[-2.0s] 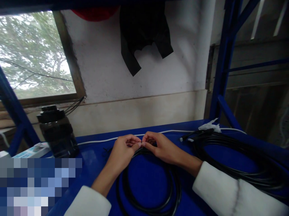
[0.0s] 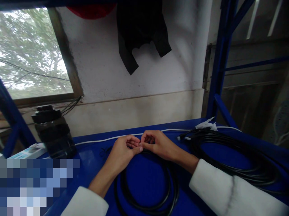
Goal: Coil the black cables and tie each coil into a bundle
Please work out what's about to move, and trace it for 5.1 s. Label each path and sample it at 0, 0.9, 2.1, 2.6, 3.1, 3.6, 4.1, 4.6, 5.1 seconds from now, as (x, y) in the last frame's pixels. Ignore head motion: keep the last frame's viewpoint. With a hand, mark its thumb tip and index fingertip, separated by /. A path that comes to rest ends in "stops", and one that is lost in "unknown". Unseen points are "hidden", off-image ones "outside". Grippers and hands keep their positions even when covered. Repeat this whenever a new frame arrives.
left hand: (145, 147)/(143, 144) (143, 144)/(142, 149) (143, 145)/(141, 144) (143, 144)/(145, 145) (142, 142)/(143, 147) (141, 142)/(141, 146) (137, 143)/(139, 147) (137, 141)/(140, 145) (140, 142)/(143, 145)

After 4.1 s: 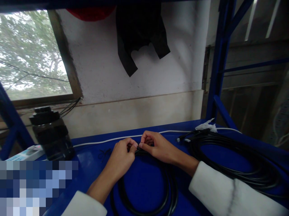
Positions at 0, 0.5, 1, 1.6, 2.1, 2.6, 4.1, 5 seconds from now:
left hand: (136, 145)/(138, 149) (136, 143)/(138, 147) (139, 144)/(141, 147) (141, 146)/(141, 144) (141, 146)/(140, 144) (141, 145)/(141, 145) (140, 145)/(145, 149) (140, 144)/(142, 148)

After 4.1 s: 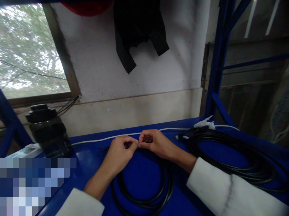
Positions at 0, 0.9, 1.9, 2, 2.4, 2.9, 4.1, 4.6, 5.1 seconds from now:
small coiled black cable: (142, 180) (143, 180) (143, 178) (143, 178) (143, 178) (144, 177) (152, 162) stops
left hand: (139, 142)/(143, 145) (138, 141)/(140, 145) (137, 142)/(138, 146) (137, 141)/(138, 145) (136, 141)/(138, 144) (138, 142)/(140, 145) (113, 141)/(113, 139) (115, 142)/(114, 146) (113, 143)/(112, 146)
right hand: (137, 145)/(140, 145) (137, 142)/(138, 143) (140, 139)/(140, 141) (140, 140)/(140, 142) (137, 143)/(138, 145) (137, 145)/(140, 147) (146, 136)/(146, 137) stops

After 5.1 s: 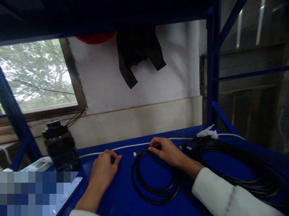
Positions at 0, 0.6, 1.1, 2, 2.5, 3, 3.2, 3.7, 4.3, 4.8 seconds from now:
black twist tie: (120, 156) (122, 158) (125, 149) (137, 153) (138, 157) (139, 156) (139, 156) stops
left hand: (119, 156)/(117, 159) (122, 157)/(118, 162) (125, 149)/(121, 155) (138, 153)/(137, 151) (141, 156)/(138, 152) (141, 155)/(139, 155) (141, 156)/(140, 154) stops
right hand: (149, 149)/(150, 149) (149, 148)/(150, 147) (150, 148)/(150, 147) (141, 156)/(141, 155) (137, 161)/(138, 162) (137, 158)/(139, 160) (137, 158)/(140, 159) (141, 158)/(142, 159) (142, 161)/(144, 162) (142, 157)/(144, 157)

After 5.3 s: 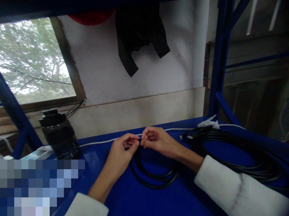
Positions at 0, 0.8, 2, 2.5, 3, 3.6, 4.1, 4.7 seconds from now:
small coiled black cable: (155, 162) (155, 163) (156, 162) (157, 162) (153, 159) (153, 156) (153, 153) (153, 153)
left hand: (141, 142)/(141, 140) (140, 141)/(136, 138) (141, 139)/(141, 146) (161, 166)/(155, 161) (167, 184)/(164, 177) (163, 178)/(162, 171) (160, 170)/(160, 166) (162, 172)/(165, 166)
right hand: (142, 144)/(142, 141) (138, 148)/(135, 142) (139, 144)/(138, 140) (151, 144)/(150, 138) (163, 165)/(160, 160) (163, 169)/(161, 166) stops

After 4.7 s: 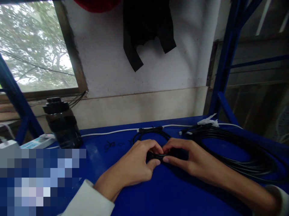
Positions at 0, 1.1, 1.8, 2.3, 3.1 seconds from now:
left hand: (161, 162)/(165, 156) (164, 156)/(171, 157) (164, 156)/(169, 156) (161, 155)/(164, 154) (162, 155)/(164, 154)

